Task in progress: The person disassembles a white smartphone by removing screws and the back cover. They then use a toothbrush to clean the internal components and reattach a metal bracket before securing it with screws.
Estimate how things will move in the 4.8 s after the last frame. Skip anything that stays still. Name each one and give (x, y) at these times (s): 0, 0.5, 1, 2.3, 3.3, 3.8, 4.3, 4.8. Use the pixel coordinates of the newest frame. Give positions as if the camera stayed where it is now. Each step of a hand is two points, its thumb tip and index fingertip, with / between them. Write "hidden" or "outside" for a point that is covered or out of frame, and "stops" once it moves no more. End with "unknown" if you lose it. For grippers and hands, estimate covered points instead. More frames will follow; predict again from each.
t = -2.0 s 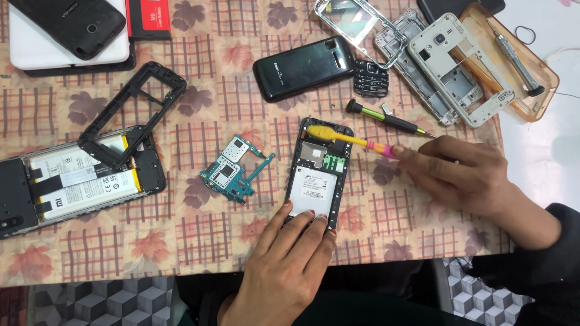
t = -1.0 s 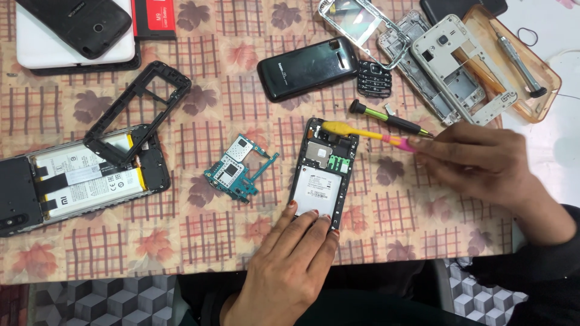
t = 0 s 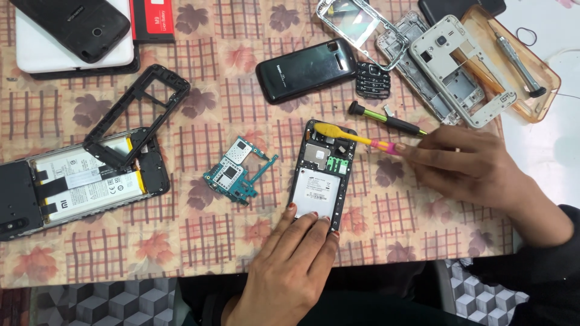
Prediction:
yellow and pink toothbrush: (390, 148) (348, 143) (415, 116) (400, 140) (390, 136) (393, 133) (435, 142) (413, 143)
right hand: (422, 164)/(416, 154) (359, 164)/(360, 147) (439, 129)/(425, 110) (440, 148)/(422, 141) (424, 151)/(407, 138) (435, 152)/(418, 136) (475, 147)/(446, 146) (455, 154)/(430, 148)

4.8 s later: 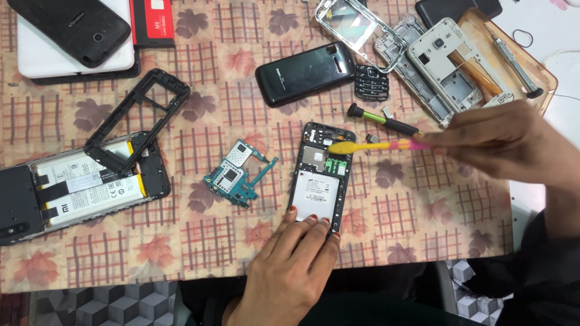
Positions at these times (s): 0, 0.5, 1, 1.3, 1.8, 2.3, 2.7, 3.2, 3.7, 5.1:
yellow and pink toothbrush: (412, 145) (384, 158) (374, 184) (369, 191) (374, 207) (380, 210) (408, 202) (427, 162) (418, 189) (413, 144)
left hand: (334, 246)/(329, 243) (334, 248)/(331, 242) (298, 242)/(290, 217) (300, 238)/(288, 220) (301, 240)/(293, 201) (295, 241)/(295, 206) (286, 245)/(304, 213) (285, 246)/(302, 218) stops
right hand: (454, 155)/(429, 150) (421, 163)/(402, 162) (408, 186)/(393, 184) (405, 195)/(400, 198) (417, 213)/(405, 210) (422, 212)/(411, 209) (446, 197)/(438, 196) (459, 172)/(443, 170) (462, 173)/(450, 175) (454, 158)/(433, 154)

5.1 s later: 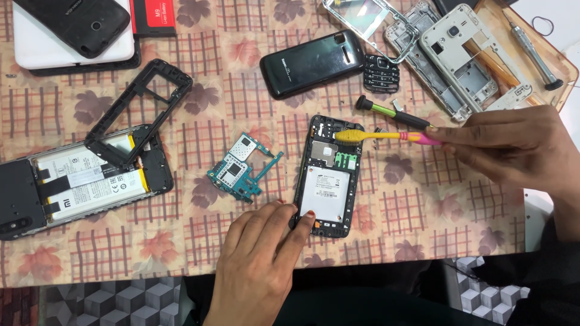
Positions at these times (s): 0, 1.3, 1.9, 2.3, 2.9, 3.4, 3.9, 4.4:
yellow and pink toothbrush: (420, 138) (413, 134) (393, 143) (434, 142) (422, 146) (394, 143) (397, 162) (394, 156)
left hand: (292, 241)/(305, 214) (297, 242)/(306, 215) (322, 252)/(305, 215) (341, 250)/(304, 224) (335, 246)/(305, 224) stops
right hand: (463, 152)/(442, 148) (435, 153)/(429, 149) (427, 160)/(416, 149) (469, 154)/(451, 145) (447, 164)/(429, 151) (436, 163)/(424, 154) (432, 182)/(425, 178) (431, 185)/(425, 180)

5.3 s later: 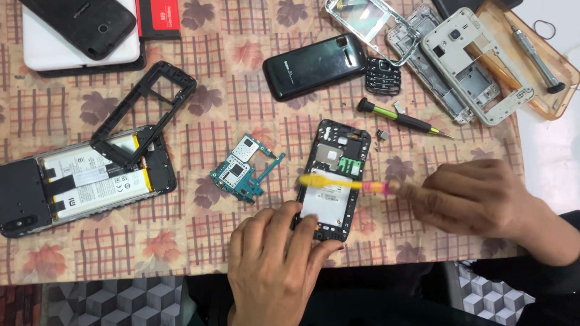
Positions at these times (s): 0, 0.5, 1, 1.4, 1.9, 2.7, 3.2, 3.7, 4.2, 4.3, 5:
yellow and pink toothbrush: (384, 188) (378, 228) (406, 246) (404, 246) (421, 215) (476, 104) (425, 45) (414, 71) stops
green and black screwdriver: (401, 119) (401, 119) (401, 119) (401, 119) (401, 119) (401, 119) (401, 119) (399, 116) (414, 113) (415, 111) (415, 106)
left hand: (340, 247)/(308, 214) (342, 248)/(304, 178) (338, 250)/(313, 197) (332, 246)/(310, 193) (334, 244)/(308, 197) (312, 238)/(303, 214) (318, 240)/(311, 217) (327, 247)/(312, 217) (320, 248)/(310, 220) (319, 250)/(309, 218) (267, 193)/(221, 156)
right hand: (415, 201)/(411, 198) (408, 240)/(396, 227) (432, 264)/(418, 246) (430, 266)/(419, 248) (442, 230)/(439, 223) (495, 123)/(491, 97) (437, 64)/(433, 42) (400, 119)/(405, 98) (403, 116)/(402, 92) (403, 116)/(403, 88) (409, 117)/(409, 82)

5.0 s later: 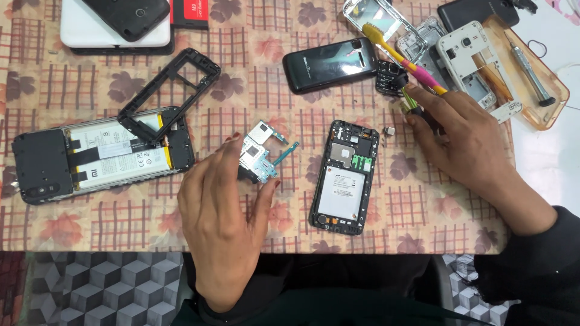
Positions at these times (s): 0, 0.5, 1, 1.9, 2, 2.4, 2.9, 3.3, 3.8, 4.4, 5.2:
teal motherboard with metal shields: (257, 152) (355, 192) (353, 148) (352, 150) (352, 151) (350, 151) stops
left hand: (273, 184)/(234, 144) (361, 237)/(334, 193) (338, 201)/(322, 162) (364, 233)/(323, 185) (363, 240)/(322, 187) (360, 249)/(322, 187) (360, 249)/(322, 186) (361, 246)/(322, 185) (362, 247)/(323, 186) (362, 245)/(322, 186) (354, 242)/(328, 188)
right hand: (410, 122)/(412, 89) (384, 196)/(388, 180) (391, 148)/(385, 126) (379, 177)/(369, 144) (380, 182)/(368, 147) (378, 181)/(366, 153) (376, 167)/(362, 148) (367, 148)/(334, 135) (370, 146)/(338, 139) (366, 144)/(336, 139) (350, 156)/(336, 134)

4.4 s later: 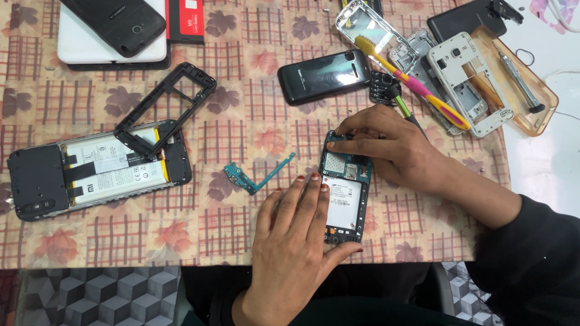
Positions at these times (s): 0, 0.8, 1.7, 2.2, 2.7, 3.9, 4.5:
left hand: (361, 253)/(320, 195) (353, 251)/(326, 197) (351, 248)/(325, 197) (355, 249)/(326, 199) (362, 255)/(330, 208) (370, 253)/(328, 230) (372, 254)/(327, 231)
right hand: (362, 152)/(333, 148) (347, 164)/(332, 142) (350, 161)/(335, 142) (361, 161)/(337, 143) (360, 166)/(337, 153) (366, 151)/(337, 152) (354, 165)/(343, 155)

